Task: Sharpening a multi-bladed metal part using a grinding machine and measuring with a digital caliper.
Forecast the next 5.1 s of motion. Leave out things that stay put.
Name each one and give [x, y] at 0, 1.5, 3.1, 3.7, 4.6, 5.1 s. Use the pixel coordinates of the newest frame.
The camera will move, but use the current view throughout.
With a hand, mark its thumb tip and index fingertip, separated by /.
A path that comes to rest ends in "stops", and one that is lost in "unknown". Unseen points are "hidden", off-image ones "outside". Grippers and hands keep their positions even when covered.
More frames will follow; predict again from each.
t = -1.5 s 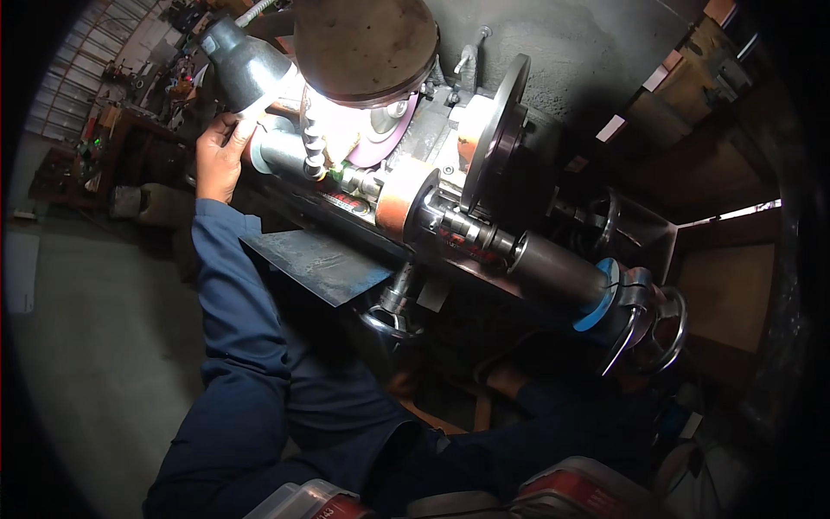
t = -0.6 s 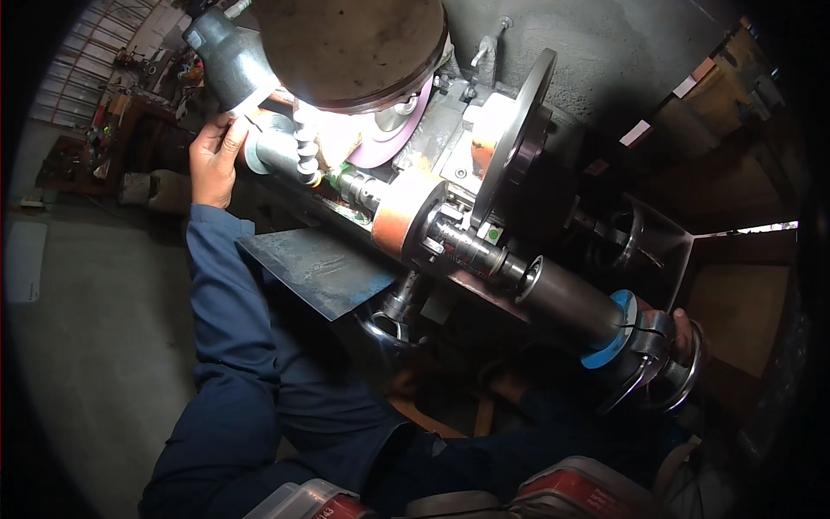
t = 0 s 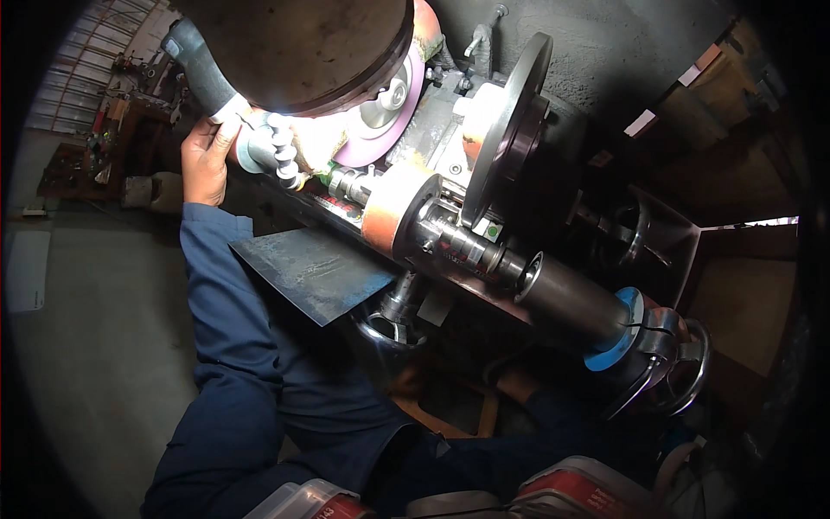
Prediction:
chrome spindle handwheel: [681, 367] [683, 361] [673, 378] [655, 392] [656, 394] [664, 404]
lobed metal shaft with orange drum: [401, 210] [395, 206] [419, 211] [383, 245] [369, 250] [391, 247]
left hand: [230, 121]/[232, 107] [232, 121]/[233, 105] [258, 108]/[261, 91] [253, 129]/[254, 119] [248, 135]/[249, 124] [242, 111]/[254, 96]
right hand: [669, 362]/[695, 355] [684, 387]/[721, 360] [701, 310]/[692, 309] [712, 340]/[712, 329] [669, 398]/[691, 389] outside/[686, 513]

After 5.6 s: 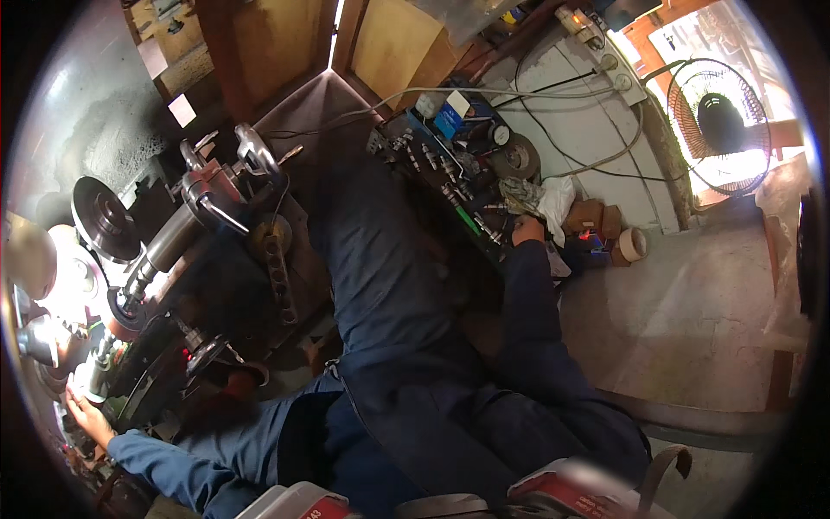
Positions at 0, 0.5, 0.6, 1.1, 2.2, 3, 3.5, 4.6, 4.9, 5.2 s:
green digital caliper: hidden hidden hidden [522, 251] [360, 35] [342, 84] [203, 150] [138, 357] stops
right hand: [519, 221]/[519, 218] [543, 241]/[545, 235] [530, 256]/[538, 250] [533, 266]/[542, 259] [350, 81]/[370, 86] [321, 127]/[340, 126] [218, 202]/[223, 198] [153, 380]/[157, 385] [157, 379]/[159, 385] [152, 375]/[156, 385]

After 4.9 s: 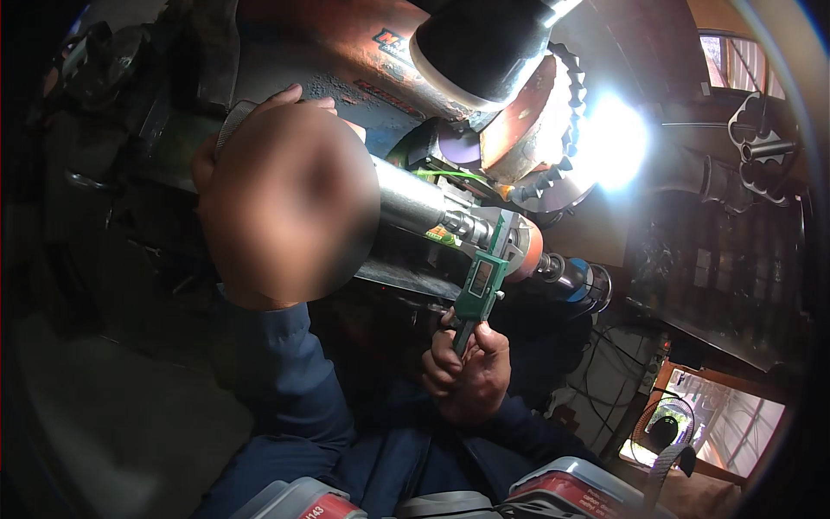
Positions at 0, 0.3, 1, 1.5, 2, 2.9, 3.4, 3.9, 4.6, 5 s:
right hand: [481, 322]/[449, 313] [485, 314]/[448, 310] [501, 305]/[454, 325] [494, 308]/[447, 335] stops

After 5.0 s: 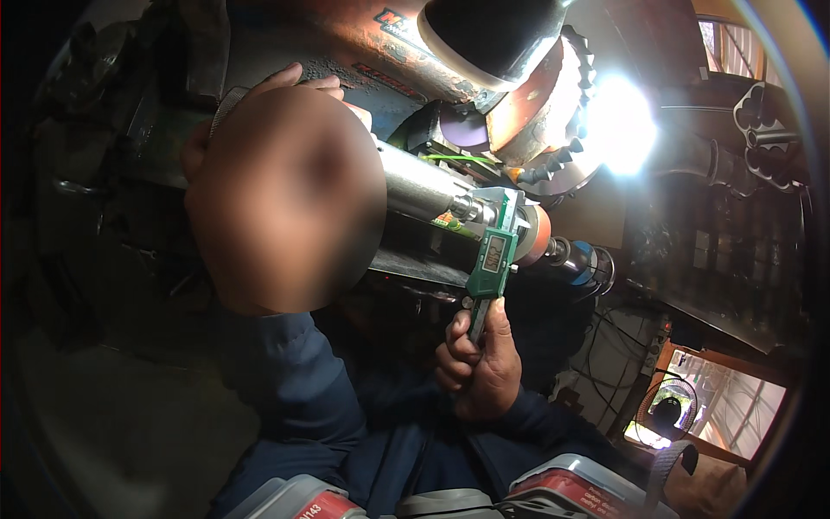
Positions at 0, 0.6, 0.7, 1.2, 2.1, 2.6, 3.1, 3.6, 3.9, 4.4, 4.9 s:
green digital caliper: [494, 257] [632, 330] [628, 321] [614, 399] hidden hidden hidden hidden hidden hidden hidden
chrome spindle handwheel: [600, 272] [600, 272] [600, 272] [600, 272] [600, 272] [600, 272] [605, 258] [607, 256] [605, 255] [593, 254] [578, 255]
lobed metal shaft with orange drum: [529, 234] [529, 234] [529, 234] [529, 234] [529, 234] [529, 234] [539, 214] [513, 200] [508, 199] [503, 200] [446, 189]
left hand: [362, 135]/[344, 83] [304, 110]/[301, 73] [275, 95]/[277, 64] [196, 32]/[203, 18] [199, 53]/[196, 43] [327, 25]/[299, 11] [327, 28]/[298, 22] [301, 38]/[282, 19] [318, 40]/[289, 32] [301, 44]/[277, 37] [261, 50]/[246, 36]
right hand: [508, 294]/[459, 325] [620, 346]/[591, 336] [625, 353]/[609, 342] [609, 399]/[604, 400] [516, 385]/[513, 387] [529, 383]/[528, 385] [616, 251]/[617, 228] [599, 271]/[607, 230] [595, 242]/[611, 231] [597, 254]/[607, 252] [589, 242]/[579, 226]

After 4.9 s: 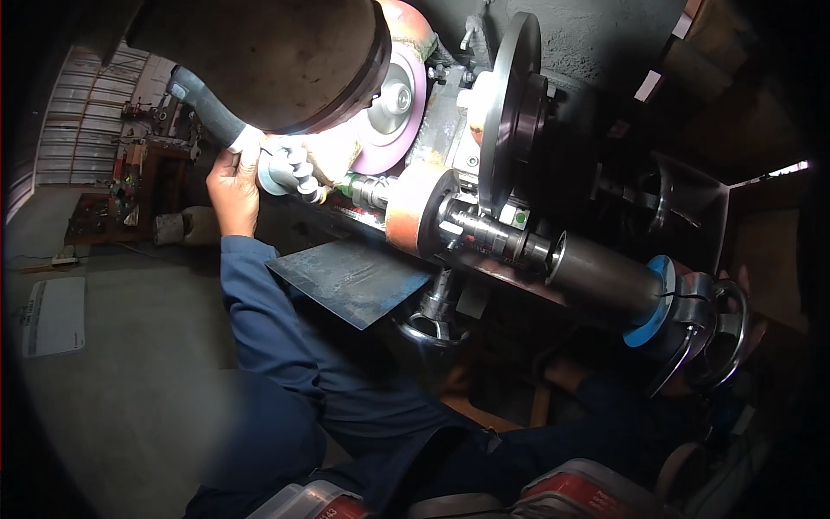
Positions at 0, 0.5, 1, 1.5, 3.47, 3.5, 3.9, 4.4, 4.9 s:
left hand: [249, 143]/[249, 135] [252, 144]/[249, 134] [249, 145]/[248, 137] [248, 145]/[245, 131] [257, 135]/[252, 119] stops
right hand: [747, 312]/[739, 281] [750, 320]/[728, 282] [761, 315]/[737, 269] [750, 334]/[752, 297] [715, 389]/[750, 365] [714, 388]/[750, 364] [740, 362]/[762, 315] [751, 305]/[748, 269] [750, 285]/[744, 268]

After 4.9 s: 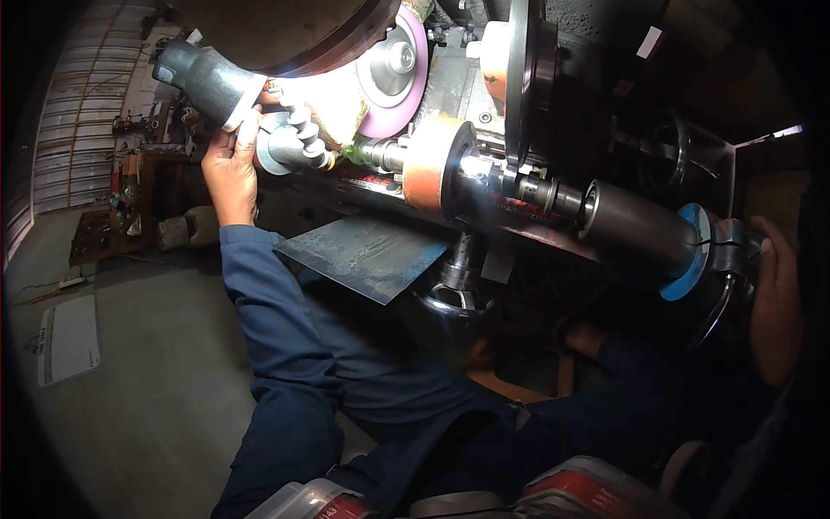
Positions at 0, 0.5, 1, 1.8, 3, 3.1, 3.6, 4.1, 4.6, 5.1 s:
chrome spindle handwheel: [750, 279] [750, 286] [748, 298] [746, 286] stops
left hand: [252, 118]/[247, 104] [252, 122]/[249, 110] [252, 121]/[249, 114] [247, 121]/[245, 112] [245, 131]/[243, 120] [244, 132]/[241, 119] [247, 130]/[244, 122] [247, 129]/[244, 120] [246, 127]/[245, 115] [250, 123]/[250, 117]
right hand: [770, 239]/[762, 223] [756, 223]/[751, 226] [734, 240]/[737, 243] [771, 258]/[762, 216] [733, 321]/[755, 325] [735, 326]/[757, 325] [757, 319]/[781, 291] [777, 288]/[782, 251] [770, 238]/[765, 221] [757, 219]/[750, 223]

